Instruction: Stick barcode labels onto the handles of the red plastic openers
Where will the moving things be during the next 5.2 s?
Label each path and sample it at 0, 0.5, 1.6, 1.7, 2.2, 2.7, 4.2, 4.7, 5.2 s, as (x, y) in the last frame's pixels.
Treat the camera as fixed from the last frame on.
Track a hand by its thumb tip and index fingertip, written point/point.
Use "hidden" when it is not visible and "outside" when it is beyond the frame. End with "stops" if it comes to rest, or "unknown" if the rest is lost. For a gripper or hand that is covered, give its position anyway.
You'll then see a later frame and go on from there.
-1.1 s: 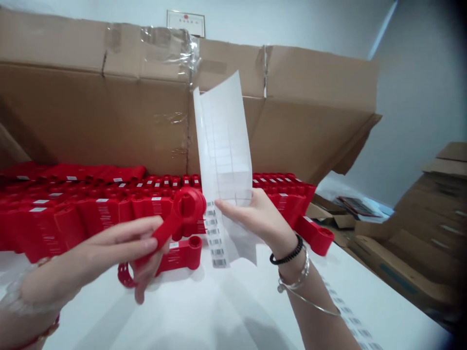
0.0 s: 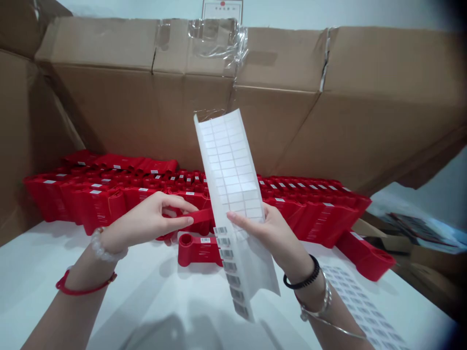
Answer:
white barcode label sheet: (233, 204) (239, 205) (224, 211) (225, 210) (251, 203) (256, 203) (289, 155) (278, 176) (271, 202)
bunch of red plastic openers: (198, 218) (199, 203) (194, 216) (195, 216) (202, 212) (206, 204) (208, 187) (203, 189) (208, 187)
left hand: (197, 220)/(200, 218) (191, 195)/(184, 190) (216, 225)/(215, 205) (213, 224)/(215, 208) (180, 224)/(186, 199) (184, 209)/(188, 196) (224, 225)/(228, 223) (234, 235)/(245, 235) (169, 183)/(163, 199)
right hand: (227, 212)/(224, 203) (228, 208)/(222, 200) (214, 233)/(208, 211) (214, 228)/(209, 210) (237, 207)/(229, 199) (241, 206)/(232, 198) (240, 203)/(242, 205) (239, 203)/(240, 200) (253, 196)/(243, 189)

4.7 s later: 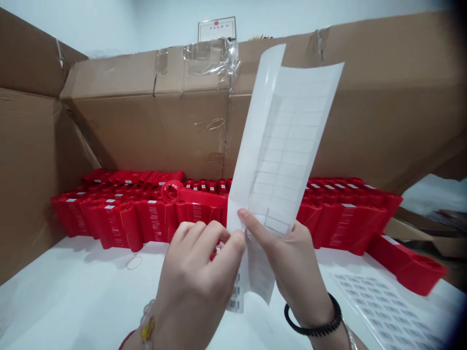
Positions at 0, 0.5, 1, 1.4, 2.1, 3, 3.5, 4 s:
white barcode label sheet: (276, 180) (272, 207) (275, 196) (276, 197) (277, 198) (281, 193) stops
bunch of red plastic openers: (203, 198) (206, 197) (208, 208) (207, 209) (195, 206) (209, 208) stops
barcode sticker: hidden (180, 203) (195, 211) (187, 209) (147, 200) (198, 208) stops
barcode sticker: hidden (151, 283) (160, 290) (144, 300) (59, 313) (162, 277) (164, 275) (163, 273)
left hand: (234, 244)/(245, 243) (165, 196)/(162, 211) (181, 204)/(173, 209) (173, 204)/(168, 214) (137, 194)/(103, 261) (187, 201)/(178, 222) (189, 202)/(180, 219) (186, 202)/(179, 219)
right hand: (239, 210)/(242, 206) (251, 202)/(244, 196) (253, 216)/(243, 207) (253, 218)/(241, 207) (252, 215)/(243, 201) (252, 220)/(246, 207) stops

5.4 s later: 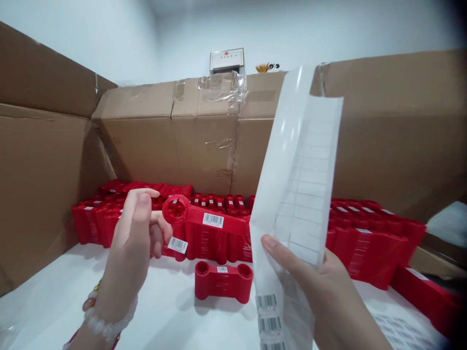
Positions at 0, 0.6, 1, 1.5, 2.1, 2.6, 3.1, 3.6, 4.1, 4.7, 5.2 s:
white barcode label sheet: (293, 214) (283, 220) (282, 228) (279, 227) (276, 235) (271, 222) (275, 222) (276, 219) (281, 217) stops
bunch of red plastic openers: (217, 222) (214, 226) (224, 220) (226, 224) (224, 225) (217, 221) (219, 224) (219, 229) stops
barcode sticker: (177, 245) (191, 184) (204, 195) (209, 194) (208, 189) (191, 193) (176, 197) (209, 249) (218, 241) stops
left hand: (156, 190)/(160, 200) (194, 206)/(186, 190) (191, 212)/(191, 193) (198, 213)/(200, 202) (191, 216)/(195, 196) (193, 204)/(188, 192) (165, 192)/(167, 190) (203, 240)/(194, 211) (218, 235)/(200, 221) stops
right hand: (263, 239)/(257, 224) (254, 239)/(250, 228) (264, 223)/(252, 215) (260, 231)/(251, 220) (261, 231)/(244, 216) (251, 231)/(247, 229) (254, 231)/(248, 224) (258, 234)/(250, 222) (259, 238)/(248, 235) (258, 238)/(248, 234) (262, 239)/(249, 234)

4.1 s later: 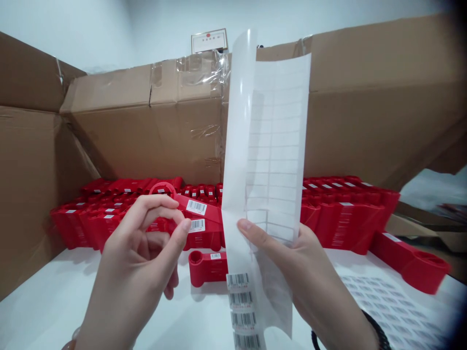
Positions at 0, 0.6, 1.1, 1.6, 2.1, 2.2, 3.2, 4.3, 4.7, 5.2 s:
white barcode label sheet: (263, 194) (263, 192) (263, 191) (269, 188) (272, 177) (273, 176) (282, 160) (274, 174) (269, 182) (264, 183)
barcode sticker: (196, 207) (195, 207) (195, 206) (196, 207) (196, 207) (197, 207) (200, 202) stops
barcode sticker: (196, 226) (196, 225) (195, 224) (197, 225) (197, 224) (197, 225) (198, 218) stops
left hand: (194, 219)/(178, 207) (195, 218)/(178, 208) (195, 216)/(179, 211) (194, 214)/(182, 212) (194, 214)/(184, 214) (194, 214)/(182, 215) (188, 212)/(180, 208) (188, 214)/(195, 214) (189, 212)/(195, 213) (190, 210)/(192, 218)
right hand: (239, 218)/(232, 217) (238, 218)/(232, 217) (242, 218)/(233, 216) (243, 221)/(232, 212) (244, 223)/(234, 213) (244, 218)/(234, 214) (238, 213)/(240, 214) (235, 216)/(237, 213) (236, 208)/(236, 213) (233, 212)/(235, 215)

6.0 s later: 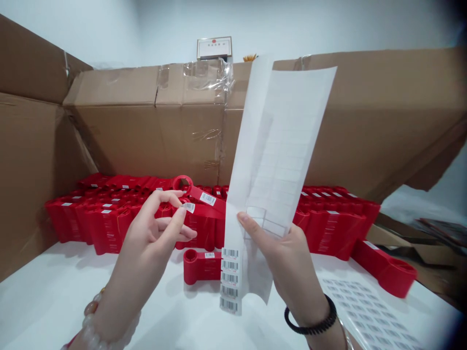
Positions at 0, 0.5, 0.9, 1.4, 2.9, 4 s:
white barcode label sheet: (266, 190) (274, 177) (276, 174) (276, 173) (271, 139) (290, 208)
bunch of red plastic openers: (209, 206) (207, 211) (207, 212) (207, 213) (202, 214) (216, 212)
barcode sticker: (208, 198) (202, 203) (201, 204) (201, 205) (200, 209) (214, 207)
barcode sticker: (188, 207) (197, 216) (198, 219) (198, 220) (204, 222) (219, 221)
left hand: (188, 204)/(180, 211) (206, 213)/(188, 217) (205, 215)/(187, 220) (208, 215)/(189, 221) (207, 216)/(185, 210) (216, 217)/(190, 206)
right hand: (239, 212)/(240, 207) (238, 219)/(237, 213) (236, 216)/(235, 213) (238, 221)/(236, 214) (232, 222)/(235, 226) (255, 225)/(263, 205)

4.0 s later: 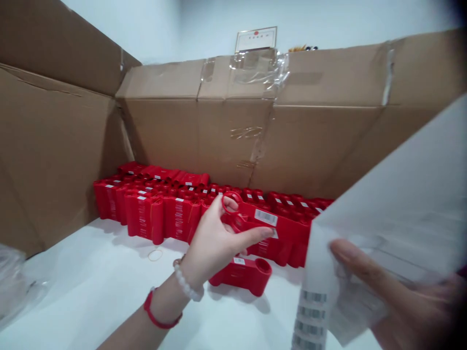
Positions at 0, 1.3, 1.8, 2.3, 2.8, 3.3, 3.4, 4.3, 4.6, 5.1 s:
white barcode label sheet: (387, 238) (383, 197) (363, 205) (329, 220) (346, 210) (384, 183) (381, 191) (391, 220) stops
bunch of red plastic openers: (269, 223) (264, 218) (266, 210) (260, 215) (270, 211) (275, 208) (280, 206) (275, 210) stops
barcode sticker: (266, 217) (263, 210) (266, 202) (264, 202) (272, 199) (277, 196) (283, 195) (278, 196) stops
barcode sticker: (271, 233) (261, 224) (260, 215) (257, 209) (267, 206) (273, 204) (278, 202) (269, 204) stops
left hand: (275, 230)/(234, 210) (266, 223)/(237, 219) (245, 205)/(228, 195) (236, 194)/(228, 204) (264, 238)/(244, 218) (294, 283)/(306, 300) (311, 287)/(328, 302) (267, 220)/(255, 233) stops
right hand: (325, 250)/(331, 225) (322, 233)/(314, 220) (320, 222)/(307, 211) (310, 229)/(286, 214) (316, 224)/(303, 213) (316, 224)/(313, 220) (325, 222)/(319, 214) (344, 234)/(321, 209) (345, 233)/(320, 210) (343, 232)/(324, 210)

